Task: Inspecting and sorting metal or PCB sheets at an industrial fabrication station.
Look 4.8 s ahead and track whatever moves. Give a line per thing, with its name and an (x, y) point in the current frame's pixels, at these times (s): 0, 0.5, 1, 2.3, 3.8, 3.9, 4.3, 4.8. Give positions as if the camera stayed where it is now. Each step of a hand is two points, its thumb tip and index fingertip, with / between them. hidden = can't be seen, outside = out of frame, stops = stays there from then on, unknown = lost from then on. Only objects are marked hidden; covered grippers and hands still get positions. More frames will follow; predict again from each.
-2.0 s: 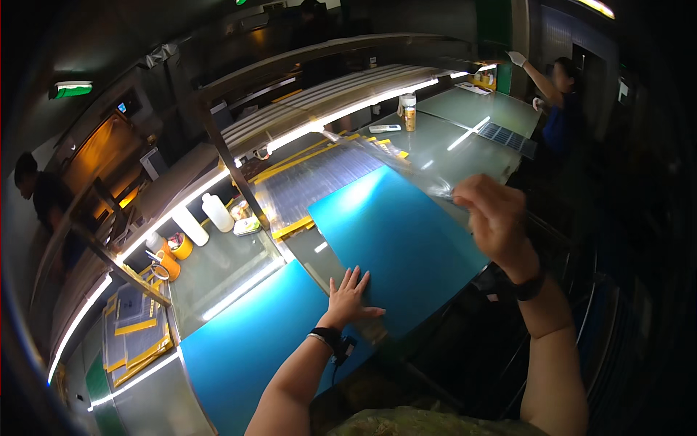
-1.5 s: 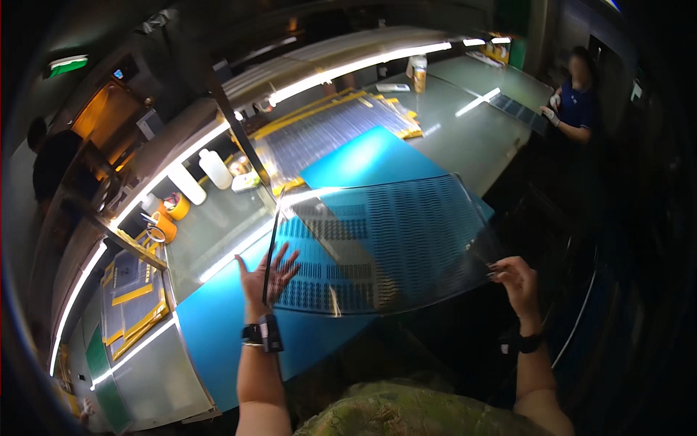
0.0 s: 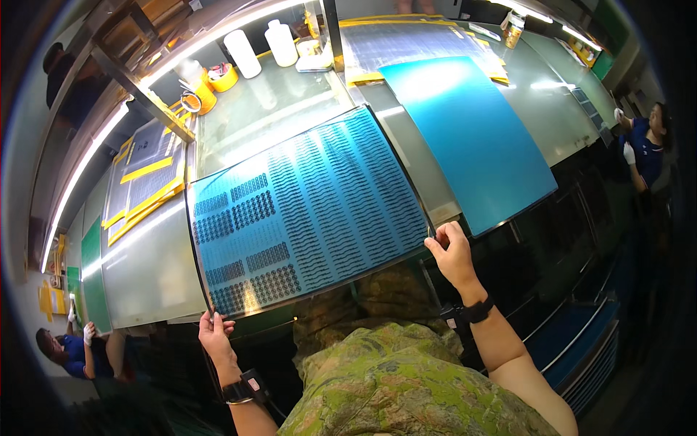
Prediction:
clear film with fine black pattern: (305, 209) (293, 215) (288, 218) (300, 215) (282, 224) (269, 227) hidden hidden
blue panel: (305, 211) (305, 211) (305, 211) (305, 211) (284, 226) (271, 229) (309, 213) hidden
left hand: (215, 313)/(215, 310) (209, 307)/(204, 305) (222, 308)/(217, 302) (222, 263)/(211, 245) (165, 306)/(176, 309) (144, 303)/(155, 305) (264, 255)/(239, 210) unknown
right hand: (430, 240)/(440, 239) (430, 239)/(438, 237) (437, 238)/(442, 236) (378, 146)/(376, 118) (421, 212)/(406, 208) (423, 202)/(409, 198) (391, 129)/(394, 141) (548, 182)/(551, 187)

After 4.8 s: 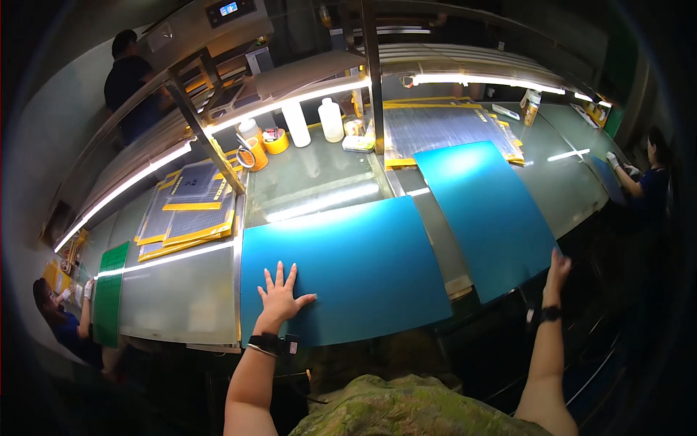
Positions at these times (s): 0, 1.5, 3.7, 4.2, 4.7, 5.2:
blue panel: (490, 213) (476, 222) (481, 217) stops
clear film with bold black pattern: hidden (472, 218) (437, 242) (349, 260) (341, 277) (327, 278)
right hand: (552, 251)/(555, 255) (480, 326)/(484, 305) (551, 277)/(546, 273) (464, 303)/(464, 301) (448, 312)/(455, 314) (452, 311)/(456, 314)

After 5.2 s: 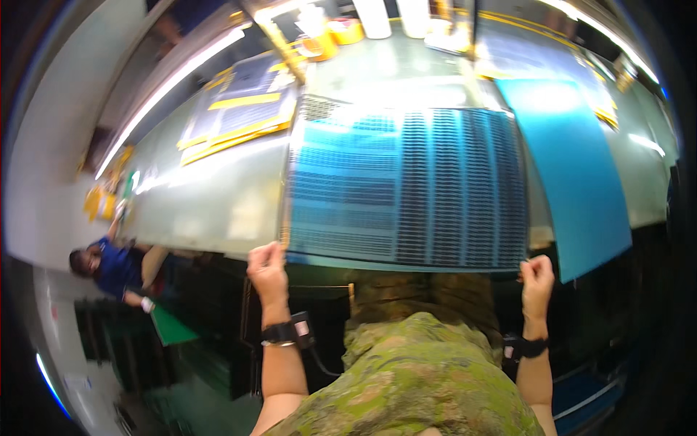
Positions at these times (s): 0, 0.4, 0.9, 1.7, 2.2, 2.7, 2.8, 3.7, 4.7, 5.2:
blue panel: (403, 193) (403, 193) (403, 193) (403, 193) (403, 193) (403, 193) (403, 193) (406, 213) hidden hidden
clear film with bold black pattern: (403, 187) (397, 189) (395, 198) (407, 195) (409, 193) (404, 203) (404, 203) (406, 210) hidden hidden
left hand: (278, 247)/(276, 247) (287, 258)/(283, 252) (279, 273)/(276, 257) (306, 185)/(298, 164) (310, 160)/(298, 139) (311, 160)/(295, 140) (309, 160)/(291, 141) (279, 267)/(292, 266) (365, 249)/(355, 210) (363, 247)/(354, 204)
right hand: (526, 263)/(529, 268) (528, 263)/(532, 268) (515, 274)/(522, 243) (495, 155)/(498, 125) (494, 157)/(495, 125) (506, 277)/(522, 229) (498, 307)/(519, 259) (512, 273)/(503, 257) unknown

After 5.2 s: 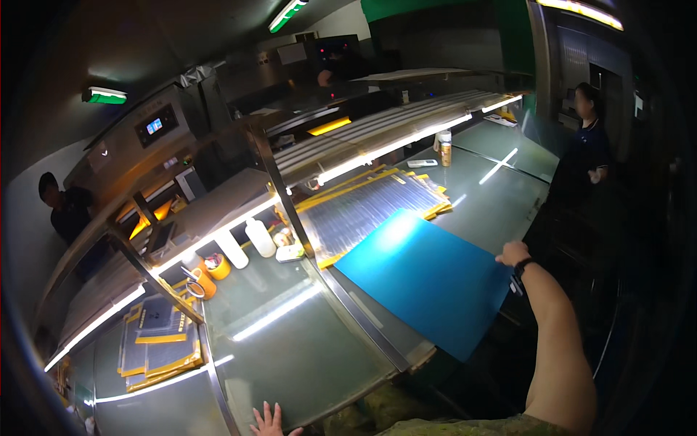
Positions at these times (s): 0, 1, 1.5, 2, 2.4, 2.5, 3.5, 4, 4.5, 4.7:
blue panel: (430, 278) (467, 277) (593, 311) (522, 339) (507, 349) (507, 346) (507, 337) hidden hidden hidden
left hand: (300, 431)/(276, 406) (292, 434)/(272, 408) outside/(270, 408) stops
right hand: (497, 260)/(507, 253) (512, 336)/(508, 331) (577, 347)/(576, 353) (497, 373)/(500, 377) (484, 374)/(487, 376) (483, 372)/(484, 375) (483, 362)/(484, 366) (460, 392)/(461, 393) (455, 382)/(453, 381) (443, 380)/(441, 378)

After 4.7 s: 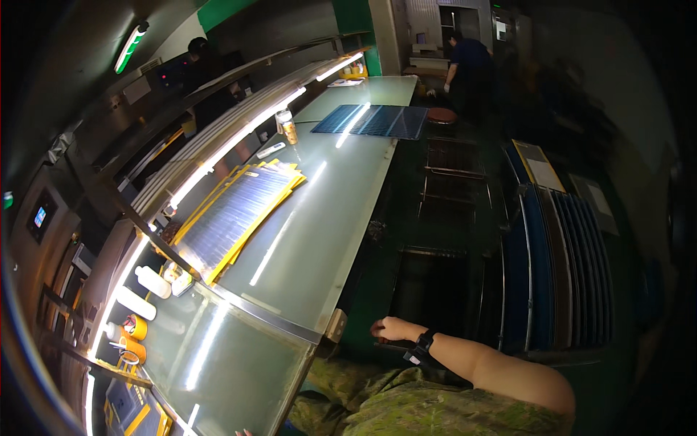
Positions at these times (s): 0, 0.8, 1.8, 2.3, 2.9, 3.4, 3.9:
left hand: outside/(244, 432) outside/(244, 432) outside outside (245, 426)/(223, 417) (246, 433)/(229, 430) (244, 432)/(223, 429)
right hand: (374, 334)/(372, 333) (373, 389)/(341, 368) (373, 393)/(339, 371) (371, 394)/(337, 373) (368, 391)/(333, 370) stops

